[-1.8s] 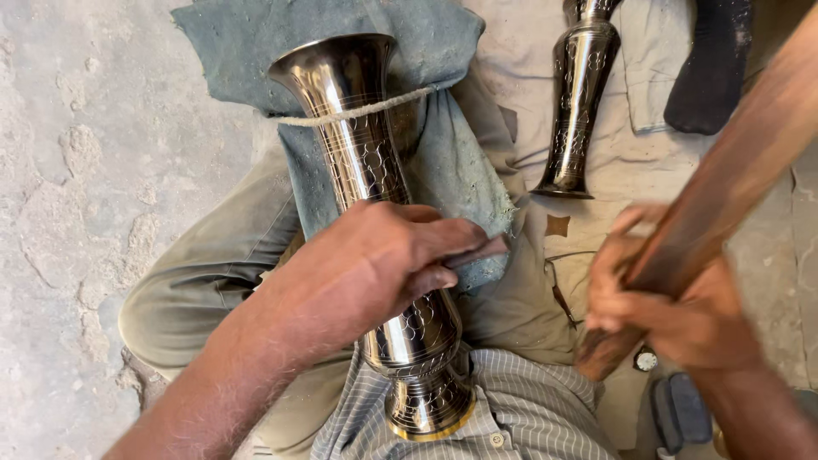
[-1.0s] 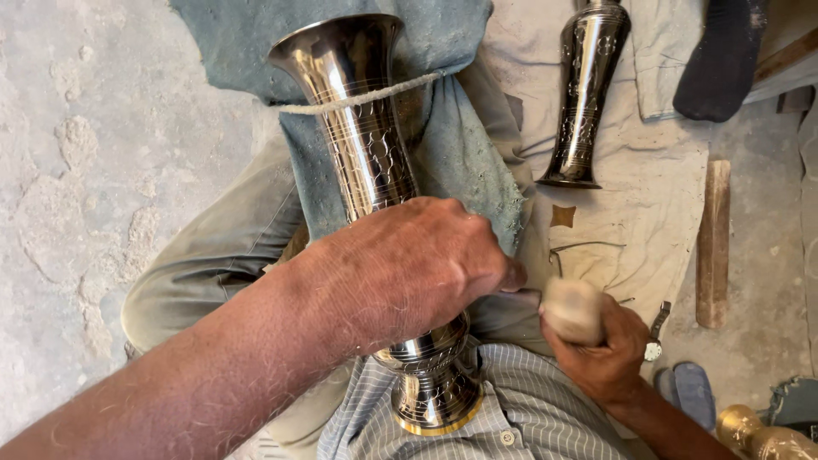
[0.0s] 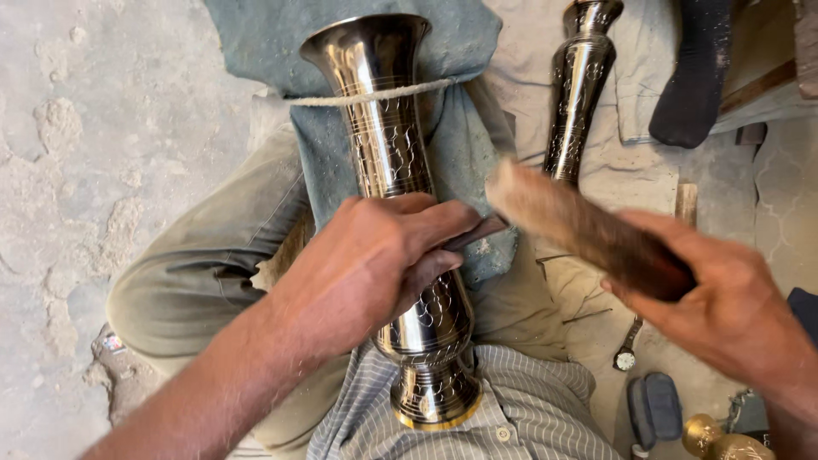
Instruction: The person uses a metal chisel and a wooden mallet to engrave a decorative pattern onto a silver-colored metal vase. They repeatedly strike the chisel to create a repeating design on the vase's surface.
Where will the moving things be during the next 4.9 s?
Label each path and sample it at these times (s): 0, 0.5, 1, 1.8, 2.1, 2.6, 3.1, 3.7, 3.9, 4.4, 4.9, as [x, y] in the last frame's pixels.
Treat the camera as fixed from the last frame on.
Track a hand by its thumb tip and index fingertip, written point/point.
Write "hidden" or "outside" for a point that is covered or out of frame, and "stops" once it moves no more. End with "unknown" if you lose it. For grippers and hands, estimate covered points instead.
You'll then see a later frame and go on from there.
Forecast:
metal chisel: [470, 235] [401, 226] [457, 232] [515, 274] [510, 286] [471, 245] [420, 228] [375, 253] [339, 257] [303, 260] [461, 244]
wooden mallet stick: [591, 233] [525, 118] [754, 155] [615, 299] [715, 313] [749, 219] [591, 142] outside [470, 165] [491, 259] [691, 178]
left hand: [460, 266]/[472, 224] [427, 247]/[400, 233] [464, 272]/[469, 222] [476, 263]/[522, 247] [476, 276]/[516, 259] [457, 280]/[472, 239] [431, 265]/[416, 217] [398, 256]/[371, 272] [373, 258]/[356, 261] [317, 249]/[307, 241] [448, 282]/[452, 233]
right hand: [608, 293]/[611, 229] [614, 174]/[584, 123] [637, 228]/[666, 151] [601, 335]/[617, 312] [606, 325]/[625, 316] [646, 297]/[666, 255] [644, 179]/[647, 140] [558, 141]/[465, 84] [598, 177]/[551, 103] [487, 339]/[470, 280] [581, 287]/[594, 218]

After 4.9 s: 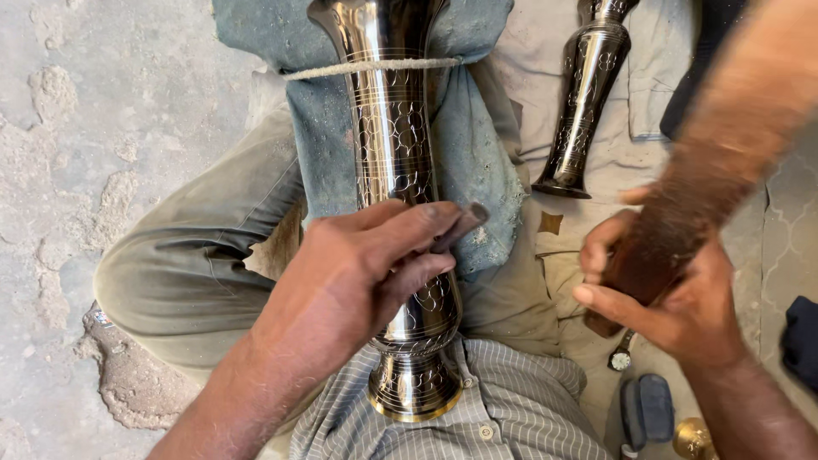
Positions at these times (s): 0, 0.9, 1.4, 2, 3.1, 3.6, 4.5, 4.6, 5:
metal chisel: [456, 230] [495, 271] [453, 240] [400, 231] [446, 237] [504, 299] [443, 254] [431, 251] [383, 247]
wooden mallet stick: [703, 172] [717, 247] [742, 144] [490, 166] [699, 117] [594, 300] [719, 144] [566, 188] [563, 92]
left hand: [442, 270]/[447, 218] [460, 293]/[502, 252] [449, 277]/[457, 226] [416, 263]/[391, 221] [448, 266]/[441, 214] [458, 307]/[496, 287] [438, 289]/[445, 237] [433, 286]/[434, 232] [410, 271]/[377, 232]
right hand: [580, 282]/[598, 212] [606, 271]/[625, 248] [625, 241]/[633, 210] [622, 173]/[581, 120] [623, 245]/[626, 206] [611, 289]/[627, 270] [634, 248]/[629, 212] [633, 242]/[623, 195] [633, 192]/[598, 157]

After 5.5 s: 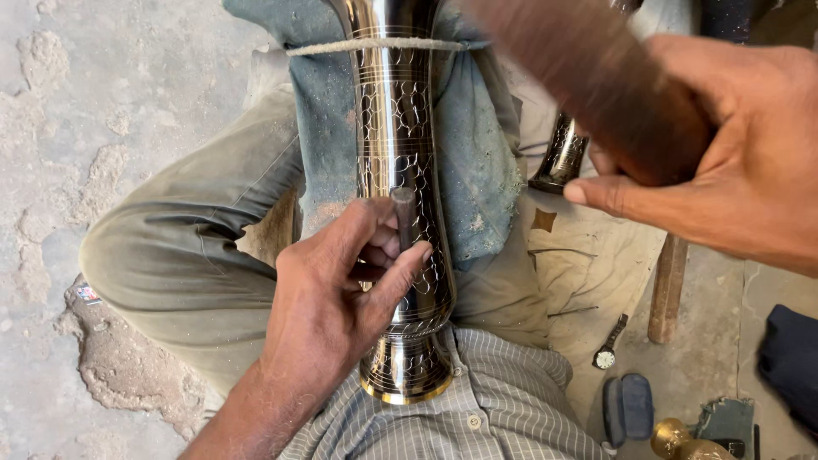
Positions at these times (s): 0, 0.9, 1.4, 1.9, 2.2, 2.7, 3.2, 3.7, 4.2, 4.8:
metal chisel: [406, 221] [486, 269] [493, 321] [432, 235] [450, 244] [418, 242] [385, 250] [392, 242] [459, 244] [491, 292]
wooden mallet stick: [594, 77] [623, 281] [709, 405] [714, 230] [615, 207] [541, 207] [520, 183] [528, 98] [595, 176] [678, 352]
left hand: [419, 262]/[397, 220] [460, 294]/[488, 260] [450, 298]/[493, 301] [440, 269]/[438, 236] [440, 277]/[452, 230] [423, 275]/[415, 228] [411, 272]/[389, 251] [420, 269]/[392, 247] [455, 281]/[458, 236] [470, 311]/[502, 283]
right hand: [579, 201]/[590, 145] [593, 312]/[606, 291] [586, 329]/[619, 320] [612, 316]/[645, 270] [601, 296]/[613, 259] [620, 237]/[597, 191] [629, 186]/[606, 140] [589, 218]/[598, 146] [600, 279]/[610, 246] [605, 333]/[628, 325]

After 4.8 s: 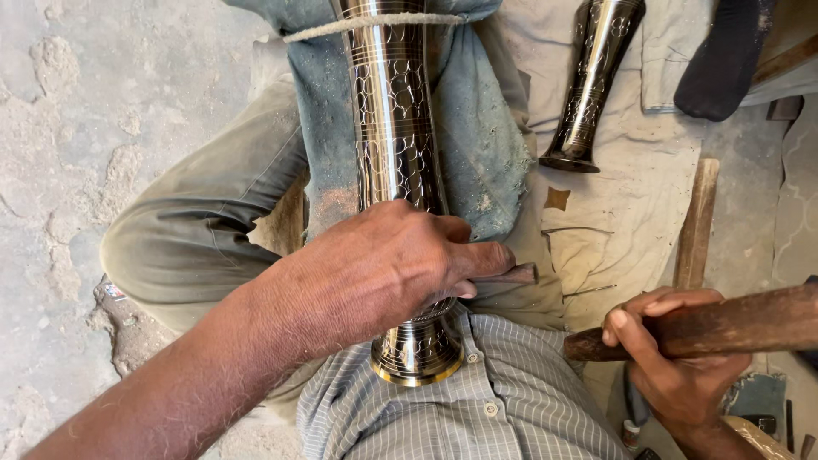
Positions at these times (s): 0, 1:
metal chisel: [501, 273] [478, 321]
wooden mallet stick: [703, 330] [584, 308]
left hand: [480, 294]/[513, 264] [443, 303]/[485, 303]
right hand: [624, 312]/[649, 303] [567, 308]/[591, 294]

